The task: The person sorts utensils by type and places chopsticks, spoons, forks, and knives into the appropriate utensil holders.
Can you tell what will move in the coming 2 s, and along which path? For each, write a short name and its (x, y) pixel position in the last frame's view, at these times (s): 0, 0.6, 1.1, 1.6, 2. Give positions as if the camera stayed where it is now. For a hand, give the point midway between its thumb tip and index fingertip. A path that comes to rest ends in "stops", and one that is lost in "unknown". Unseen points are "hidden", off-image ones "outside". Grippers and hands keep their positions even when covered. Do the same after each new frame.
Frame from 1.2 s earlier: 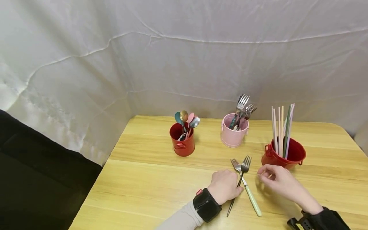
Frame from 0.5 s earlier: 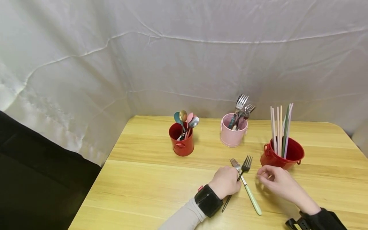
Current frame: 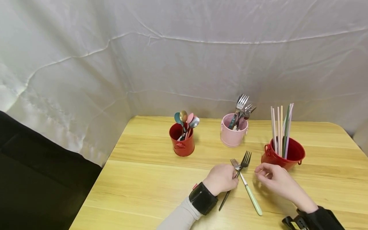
black metal fork: (236, 178) (225, 162) (222, 151) (222, 141) (225, 124)
left hand: (234, 180) (226, 164) (224, 154) (223, 145) (227, 128)
right hand: (257, 174) (249, 169) (245, 162) (247, 156) (249, 151)

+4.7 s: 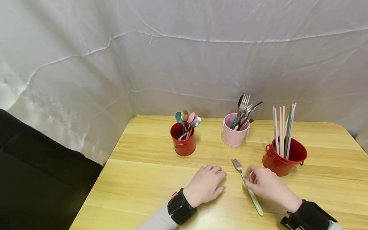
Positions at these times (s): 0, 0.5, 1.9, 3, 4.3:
fork with pale green handle: (247, 186) (248, 186) (251, 189) (247, 169) (253, 111)
left hand: (227, 181) (225, 186) (224, 183) (219, 172) (223, 153)
right hand: (246, 178) (247, 186) (248, 186) (246, 167) (254, 110)

